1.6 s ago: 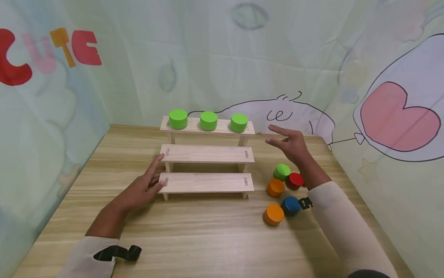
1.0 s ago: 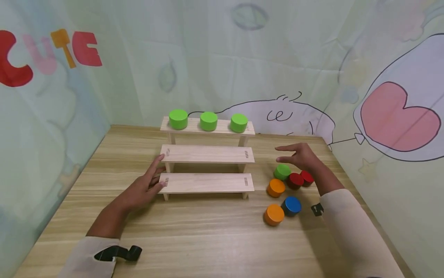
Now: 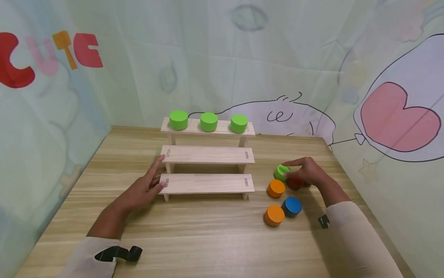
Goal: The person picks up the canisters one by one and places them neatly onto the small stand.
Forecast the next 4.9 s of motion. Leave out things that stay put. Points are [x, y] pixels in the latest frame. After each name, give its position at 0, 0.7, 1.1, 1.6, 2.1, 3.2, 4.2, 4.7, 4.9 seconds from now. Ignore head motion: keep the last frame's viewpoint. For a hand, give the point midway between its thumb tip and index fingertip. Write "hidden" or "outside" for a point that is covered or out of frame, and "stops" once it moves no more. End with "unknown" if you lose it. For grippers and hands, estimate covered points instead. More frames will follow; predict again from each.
green round canister: [282, 173] [282, 173] [282, 173] [282, 171] [284, 165] [283, 151] [253, 140] [235, 139] [226, 139]
right hand: [273, 170] [272, 173] [272, 173] [273, 171] [274, 164] [274, 150] [244, 141] [226, 140] [217, 141]

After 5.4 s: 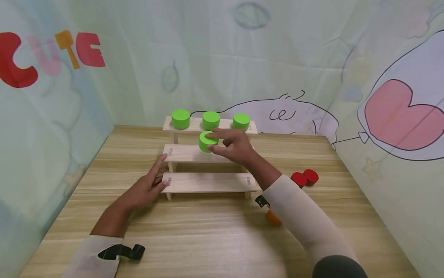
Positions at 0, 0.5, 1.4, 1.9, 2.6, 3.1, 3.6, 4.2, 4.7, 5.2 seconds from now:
green round canister: [208, 141] [195, 143] [182, 147] stops
right hand: [200, 142] [186, 145] [173, 149] [171, 151] [182, 148] [204, 151] [227, 151] [252, 157] [267, 163] [286, 164]

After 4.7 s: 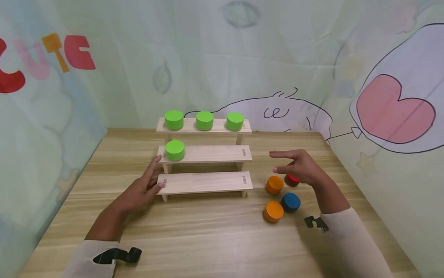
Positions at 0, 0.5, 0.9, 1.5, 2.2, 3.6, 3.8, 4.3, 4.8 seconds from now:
red round canister: [305, 174] [305, 174] [305, 174] [305, 174] [305, 174] [305, 173] [305, 173] [307, 172] [312, 164]
right hand: [262, 161] [281, 162] [290, 164] [296, 165] [298, 170] [296, 173] [296, 173] [297, 171] [304, 164]

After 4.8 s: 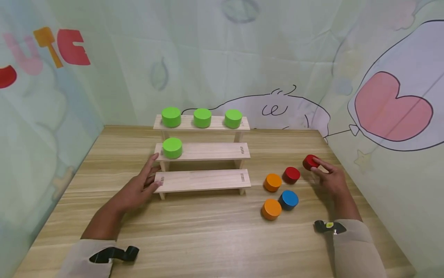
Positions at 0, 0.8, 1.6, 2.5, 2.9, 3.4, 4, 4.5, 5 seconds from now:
red round canister: [311, 162] [313, 156] [313, 157] [312, 149] [310, 145] [304, 136] [293, 124] [275, 117] [252, 112]
right hand: [302, 161] [304, 157] [306, 157] [304, 149] [303, 145] [298, 135] [287, 123] [270, 117] [245, 113]

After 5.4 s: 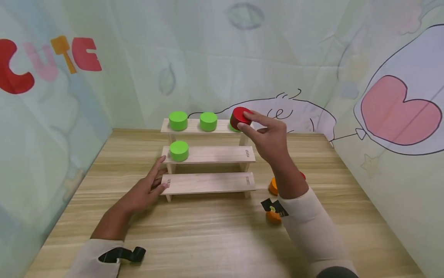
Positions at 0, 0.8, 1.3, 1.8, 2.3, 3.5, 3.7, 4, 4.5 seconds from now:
red round canister: [241, 118] [215, 138] [211, 144] [209, 149] stops
right hand: [233, 119] [208, 138] [202, 145] [199, 149] [198, 151] [210, 147] [220, 148] [235, 146] [256, 145]

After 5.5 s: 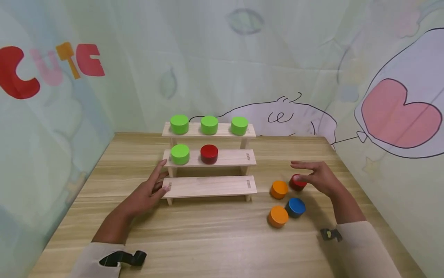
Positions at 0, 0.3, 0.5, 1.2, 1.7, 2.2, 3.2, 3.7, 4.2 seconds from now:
red round canister: [298, 182] [298, 182] [298, 182] [298, 182] [298, 182] [298, 182] [303, 171] [302, 164] [299, 155]
right hand: [283, 170] [286, 172] [288, 172] [287, 177] [287, 180] [288, 182] [294, 168] [294, 162] [292, 155]

